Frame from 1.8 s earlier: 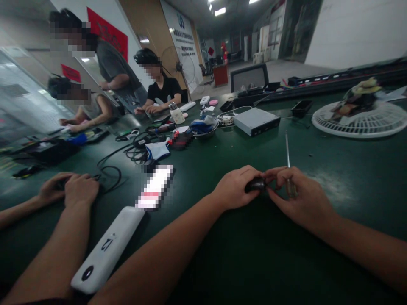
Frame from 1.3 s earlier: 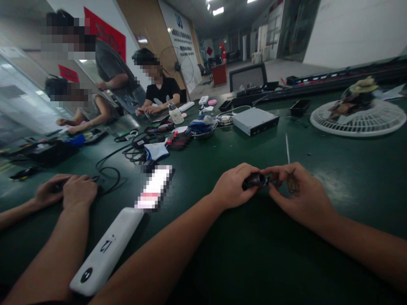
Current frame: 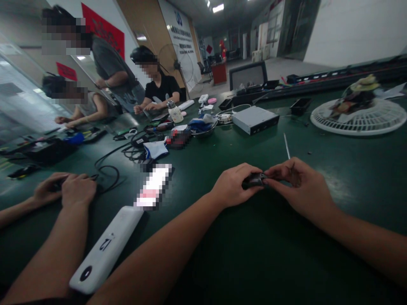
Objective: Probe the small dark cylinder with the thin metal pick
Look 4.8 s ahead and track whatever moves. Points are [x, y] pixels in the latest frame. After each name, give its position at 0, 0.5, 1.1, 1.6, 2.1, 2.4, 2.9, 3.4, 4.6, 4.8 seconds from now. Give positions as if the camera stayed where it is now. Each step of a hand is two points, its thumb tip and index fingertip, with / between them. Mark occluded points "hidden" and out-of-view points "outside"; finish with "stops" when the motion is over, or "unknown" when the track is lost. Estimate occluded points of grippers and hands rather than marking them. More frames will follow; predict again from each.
small dark cylinder: [254, 180] [254, 180] [248, 175] [244, 173] [243, 174] [245, 176] stops
thin metal pick with amber handle: [291, 161] [290, 164] [286, 164] [280, 176] [279, 179] [279, 177] [279, 178] [279, 178] [280, 179] [278, 181]
left hand: [263, 188]/[263, 175] [262, 188]/[263, 175] [249, 180]/[252, 170] [244, 176]/[243, 170] [243, 176]/[243, 171] [244, 177]/[243, 172] [244, 177]/[244, 172] stops
right hand: [267, 181]/[285, 179] [267, 179]/[283, 177] [285, 163]/[273, 160] [279, 169]/[267, 176] [276, 171]/[268, 183] [277, 171]/[267, 179] [278, 171]/[268, 179] [276, 172]/[267, 181] [277, 173]/[267, 183] [275, 173]/[266, 185]

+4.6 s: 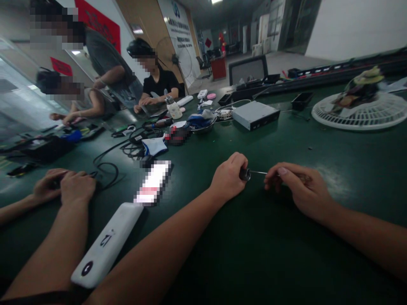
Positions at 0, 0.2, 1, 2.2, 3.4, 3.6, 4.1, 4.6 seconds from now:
small dark cylinder: [245, 175] [244, 175] [245, 175] [241, 165] [252, 180] [253, 181] [241, 169] [244, 173]
thin metal pick with amber handle: [279, 175] [277, 177] [277, 179] [269, 175] [280, 167] [278, 166] [274, 169] [276, 179]
left hand: [241, 174]/[243, 172] [241, 174]/[243, 171] [243, 173]/[245, 171] [245, 168]/[243, 161] [256, 185]/[256, 177] [256, 185]/[258, 177] [244, 171]/[241, 166] [243, 174]/[242, 171]
right hand: [276, 169]/[266, 179] [274, 169]/[265, 181] [272, 171]/[263, 186] [262, 185]/[260, 185] [265, 181]/[269, 179] [262, 181]/[268, 176] [286, 163]/[263, 165] [276, 170]/[262, 181]

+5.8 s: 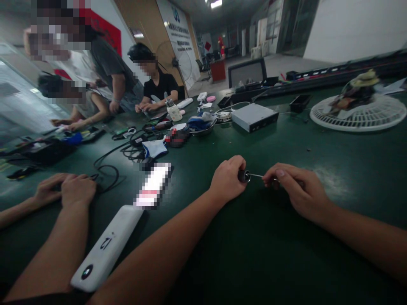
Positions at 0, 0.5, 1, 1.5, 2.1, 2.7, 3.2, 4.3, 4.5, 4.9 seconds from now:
small dark cylinder: [244, 176] [245, 177] [243, 176] [244, 176] [241, 171] [236, 160] [235, 162] [250, 180] [251, 182] [252, 178]
thin metal pick with amber handle: [275, 179] [277, 183] [275, 182] [277, 178] [283, 176] [265, 178] [263, 181] [279, 165] [278, 165] [275, 164]
tiny metal insert: hidden hidden hidden hidden [274, 192] [260, 195] [254, 197] [259, 180] hidden hidden
left hand: [242, 177]/[241, 173] [242, 176]/[243, 173] [240, 175]/[242, 172] [240, 174]/[243, 172] [238, 173]/[243, 168] [242, 163]/[239, 159] [242, 163]/[239, 160] [258, 186]/[251, 177] [258, 187]/[255, 180] [258, 184]/[259, 174]
right hand: [275, 172]/[263, 182] [275, 171]/[267, 186] [275, 174]/[267, 185] [278, 170]/[269, 182] [270, 174]/[274, 180] [261, 193]/[255, 188] [255, 201]/[255, 194] [261, 185]/[266, 178] [261, 185]/[267, 178] [263, 174]/[262, 169]

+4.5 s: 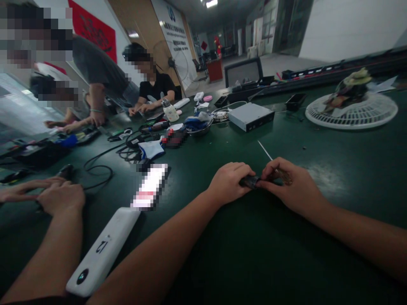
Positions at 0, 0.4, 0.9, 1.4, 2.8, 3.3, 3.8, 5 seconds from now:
small dark cylinder: [249, 181] [250, 177] [236, 171] [238, 174] stops
thin metal pick with amber handle: [274, 164] [271, 162] [269, 179] [269, 182] [271, 178] [271, 182] [274, 181] [275, 184]
left hand: [255, 186]/[253, 179] [255, 183]/[256, 173] [238, 171]/[236, 168] [240, 173]/[238, 171] [241, 174]/[240, 172] [241, 174]/[240, 173] [238, 173]/[241, 171] [238, 172]/[245, 171]
right hand: [258, 183]/[264, 176] [259, 173]/[259, 167] [280, 172]/[260, 182] [276, 174]/[260, 186] [276, 173]/[260, 181] [274, 173]/[261, 184] [275, 172]/[264, 183] [264, 178]/[265, 190]

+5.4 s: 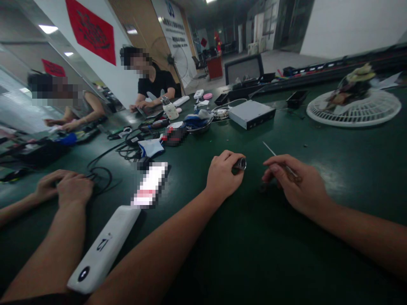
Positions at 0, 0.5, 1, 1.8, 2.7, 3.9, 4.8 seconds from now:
small dark cylinder: [240, 165] [240, 162] [243, 164] [248, 173] [252, 177] [241, 173] [244, 177]
thin metal pick with amber handle: [282, 163] [271, 167] [279, 158] [280, 157] [283, 157] [276, 179] [274, 181]
tiny metal insert: [263, 187] [255, 184] [258, 176] [256, 174] [259, 176] hidden hidden
left hand: [241, 167]/[245, 159] [243, 166]/[241, 156] [239, 170]/[244, 161] [246, 175]/[253, 170] [251, 184]/[258, 176] [243, 173]/[241, 167] [246, 176]/[245, 173]
right hand: [270, 167]/[264, 166] [257, 188]/[262, 180] [259, 180]/[272, 173] [263, 177]/[273, 173] [262, 177]/[272, 171] [293, 175]/[271, 183] [269, 182]/[259, 186]

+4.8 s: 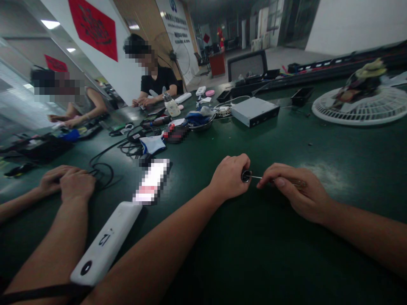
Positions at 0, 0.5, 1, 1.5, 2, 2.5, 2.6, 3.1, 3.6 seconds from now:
thin metal pick with amber handle: [277, 180] [278, 178] [278, 184] [276, 185] [275, 186] [276, 183] [274, 185] [275, 189] [276, 184]
right hand: [272, 181]/[261, 185] [275, 175]/[265, 183] [272, 179]/[266, 188] [268, 185]/[262, 191] [268, 188]/[262, 193] [268, 184]/[261, 187] [267, 186]/[260, 190] [266, 190]/[260, 194] [267, 182]/[263, 190]

